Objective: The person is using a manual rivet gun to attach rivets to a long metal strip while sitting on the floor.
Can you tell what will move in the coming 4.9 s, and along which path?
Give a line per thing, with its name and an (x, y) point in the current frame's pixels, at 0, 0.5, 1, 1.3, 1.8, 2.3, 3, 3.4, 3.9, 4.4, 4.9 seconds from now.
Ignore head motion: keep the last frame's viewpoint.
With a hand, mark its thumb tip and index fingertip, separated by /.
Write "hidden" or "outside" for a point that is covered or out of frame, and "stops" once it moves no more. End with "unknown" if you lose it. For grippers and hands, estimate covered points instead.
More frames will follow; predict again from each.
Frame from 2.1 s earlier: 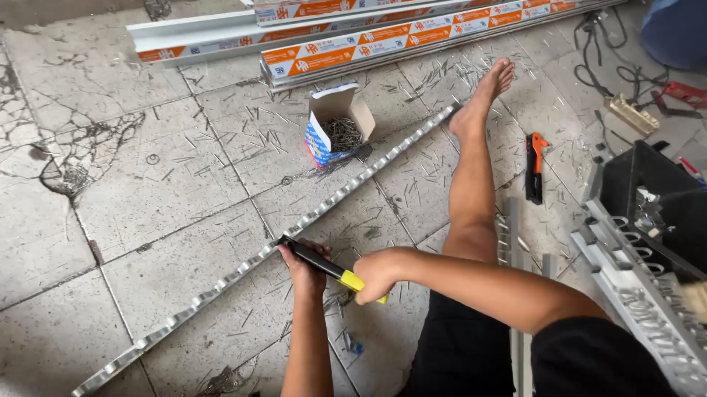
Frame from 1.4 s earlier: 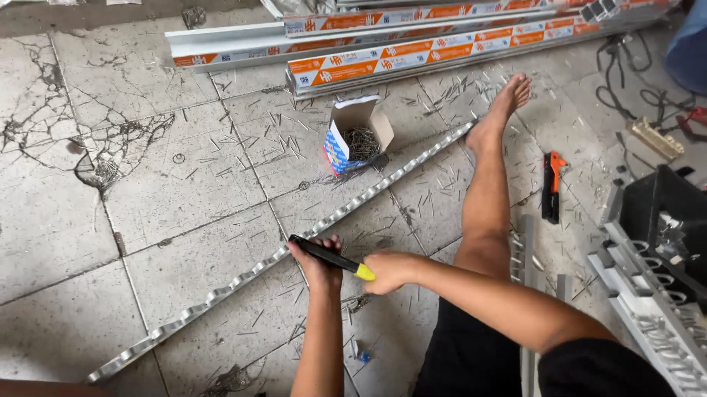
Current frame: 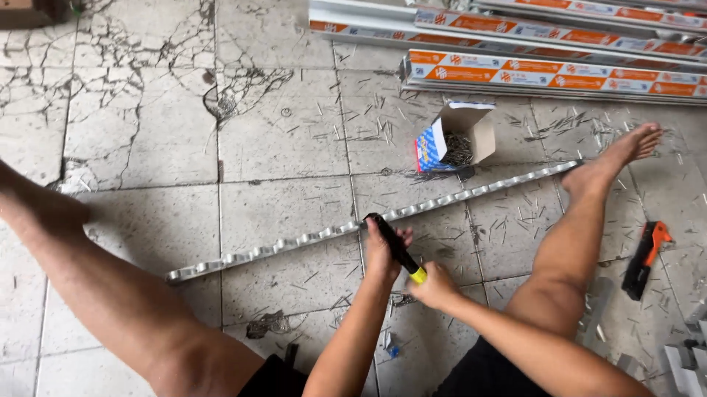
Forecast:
black rivet gun with yellow grips: (395, 246) (399, 247) (379, 285) (386, 308) (390, 309) (377, 267) (370, 248) (379, 227) (392, 227) (398, 236) (399, 230)
long scalloped metal strip: (381, 219) (381, 219) (381, 219) (381, 219) (381, 219) (381, 219) (381, 219) (361, 215) (392, 204) stops
small metal rivet: hidden hidden hidden (422, 187) (389, 267) (314, 251) hidden hidden hidden hidden hidden
left hand: (364, 216)/(393, 229) (410, 263)/(393, 242) (383, 297)/(376, 281) (386, 326)/(384, 301) (383, 323)/(381, 298) (390, 253)/(372, 257) (343, 253)/(319, 230) (354, 259)/(339, 227) (364, 200)/(395, 205) (368, 204)/(395, 218) (369, 204)/(394, 217)
right hand: (409, 287)/(422, 277) (447, 300)/(451, 306) (419, 155)/(418, 141) (422, 186)/(428, 181) (381, 253)/(380, 254) (416, 316)/(393, 280) (380, 258)/(384, 280) (395, 234)/(417, 248) (404, 262)/(413, 266) (402, 278)/(417, 273) (400, 277)/(423, 269)

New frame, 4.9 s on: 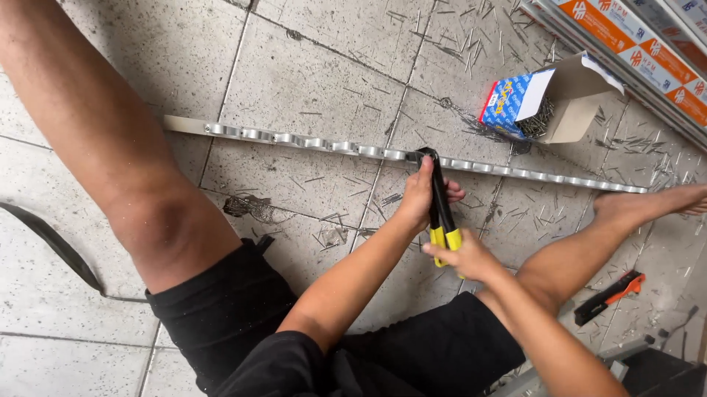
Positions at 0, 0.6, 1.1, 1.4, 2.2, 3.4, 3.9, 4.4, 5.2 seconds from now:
black rivet gun with yellow grips: (440, 203) (440, 204) (462, 213) (451, 261) (409, 262) (445, 358) (433, 202) (411, 225) (419, 214)
long scalloped metal strip: (418, 158) (418, 158) (418, 158) (418, 158) (418, 158) (418, 158) (418, 158) (416, 188) (430, 188)
small metal rivet: hidden hidden hidden hidden (512, 165) outside (363, 146) hidden hidden
left hand: (422, 159)/(440, 186) (426, 159)/(443, 187) (481, 196)/(464, 201) (451, 283)/(452, 247) (405, 280)/(402, 248) (430, 338)/(433, 326) (480, 200)/(447, 209) (355, 199)/(357, 171) (378, 202)/(375, 180)
right hand: (419, 252)/(442, 252) (420, 248)/(435, 253) (446, 272)/(459, 280) (489, 298)/(478, 280) (524, 182)/(517, 156) outside (435, 281)/(427, 236) (421, 249)/(413, 272) (434, 235)/(442, 257)

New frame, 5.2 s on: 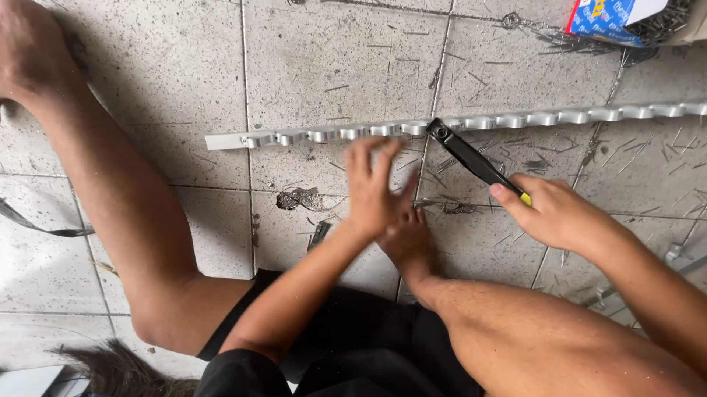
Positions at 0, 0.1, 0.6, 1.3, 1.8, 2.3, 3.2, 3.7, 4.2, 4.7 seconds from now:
black rivet gun with yellow grips: (477, 163) (486, 160) (500, 176) (492, 168) (503, 171) (504, 178) (517, 176) (470, 203) (480, 214) (471, 227)
left hand: (417, 162)/(405, 139) (455, 203)/(439, 177) (437, 131)/(483, 147) (435, 126)/(489, 144) (437, 129)/(488, 145) (444, 126)/(492, 145) (535, 190)/(518, 165) (481, 231)/(467, 193) (484, 236)/(465, 209) (465, 241)/(447, 218)
right hand: (498, 188)/(514, 211) (504, 186)/(508, 197) (542, 226)/(540, 176) (507, 218)/(521, 215) (518, 231)/(529, 215) (551, 243)/(570, 245) (541, 234)/(550, 227) unknown

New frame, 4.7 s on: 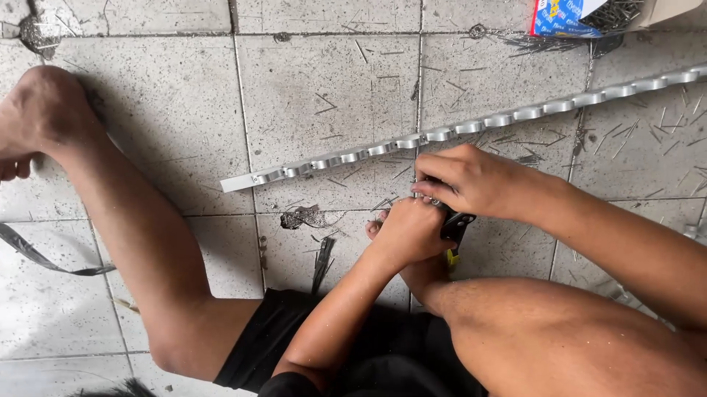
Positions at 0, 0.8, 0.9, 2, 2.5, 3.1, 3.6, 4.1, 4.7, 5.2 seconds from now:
black rivet gun with yellow grips: (453, 229) (427, 192) (448, 192) (461, 156) (474, 162) (474, 152) (483, 154) (480, 151) (461, 144) (456, 150)
left hand: (449, 244)/(429, 224) (442, 197)/(418, 185) (434, 218)/(408, 190) (448, 171)/(431, 147) (421, 111)/(463, 130) (419, 111)/(464, 128) (424, 109)/(472, 128) (482, 128)/(484, 129) (483, 167)/(466, 130) (463, 167)/(450, 142)
right hand: (423, 187)/(423, 186) (441, 243)/(443, 245) (456, 227)/(459, 243) (472, 200)/(498, 205) (491, 218)/(518, 207) (491, 211)/(506, 200) (503, 218)/(524, 205) (499, 194)/(516, 194) outside outside

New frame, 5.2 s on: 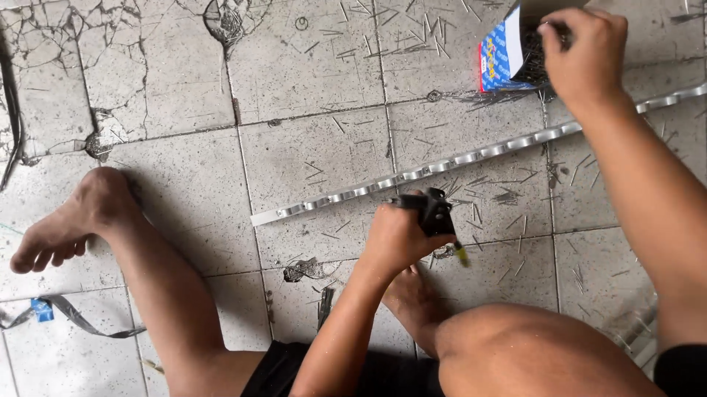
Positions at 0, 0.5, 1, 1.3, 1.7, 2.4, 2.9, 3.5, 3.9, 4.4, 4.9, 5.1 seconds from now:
black rivet gun with yellow grips: (437, 223) (424, 231) (422, 231) (427, 230) (392, 181) (433, 222) (431, 213) (446, 207) (444, 206) (432, 206) (427, 201) (416, 187)
long scalloped metal strip: (492, 151) (492, 151) (492, 151) (492, 151) (492, 151) (492, 151) (492, 151) (492, 151) (492, 151) (492, 151) (492, 151) (488, 131)
small metal rivet: (544, 28) (429, 213) (423, 213) (427, 214) (320, 178) hidden hidden hidden hidden hidden hidden hidden
left hand: (445, 239)/(432, 216) (411, 231)/(414, 224) (408, 223)/(411, 223) (411, 224)/(414, 222) (435, 184)/(412, 183) (403, 231)/(386, 212) (397, 230)/(377, 198) (415, 180)/(440, 187) (404, 176)/(434, 188) (388, 176)/(427, 188) (381, 166)/(418, 179) (371, 159)/(410, 169)
right hand: (540, 33)/(541, 27) (441, 217)/(429, 202) (435, 213)/(417, 199) (436, 210)/(418, 197) (443, 249)/(434, 180) (454, 247)/(462, 261) (449, 230)/(477, 234) (476, 253)/(495, 247) (467, 245)/(479, 241) (450, 247)/(469, 239) (443, 257)/(469, 233) (443, 231)/(457, 218)

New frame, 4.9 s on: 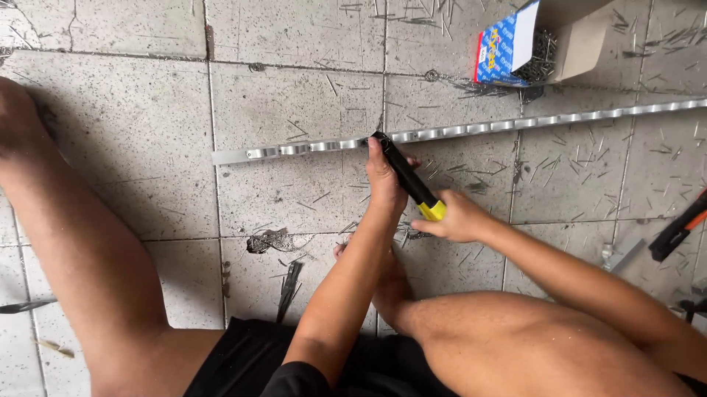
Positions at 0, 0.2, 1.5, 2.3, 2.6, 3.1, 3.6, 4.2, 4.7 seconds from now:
black rivet gun with yellow grips: (407, 176) (396, 163) (375, 219) (399, 215) (409, 223) (407, 217) (406, 217) (394, 179) (385, 177)
long scalloped metal strip: (470, 130) (463, 120) (454, 123) stops
small metal rivet: hidden hidden hidden (531, 38) (386, 179) (387, 176) (387, 175) hidden hidden
left hand: (367, 135)/(400, 154) (358, 127)/(393, 143) (393, 233)/(378, 215) (406, 238)/(395, 210) (415, 237)/(390, 220) (409, 237)/(389, 215) (403, 237)/(390, 211) (359, 170)/(344, 165) (340, 181)/(323, 153)
right hand: (418, 231)/(439, 212) (414, 210)/(427, 200) (523, 37)/(519, 32) (538, 31)/(543, 29) (385, 168)/(380, 163) (385, 160)/(377, 158) (390, 168)/(383, 160) (403, 195)/(406, 212) (393, 195)/(403, 211)

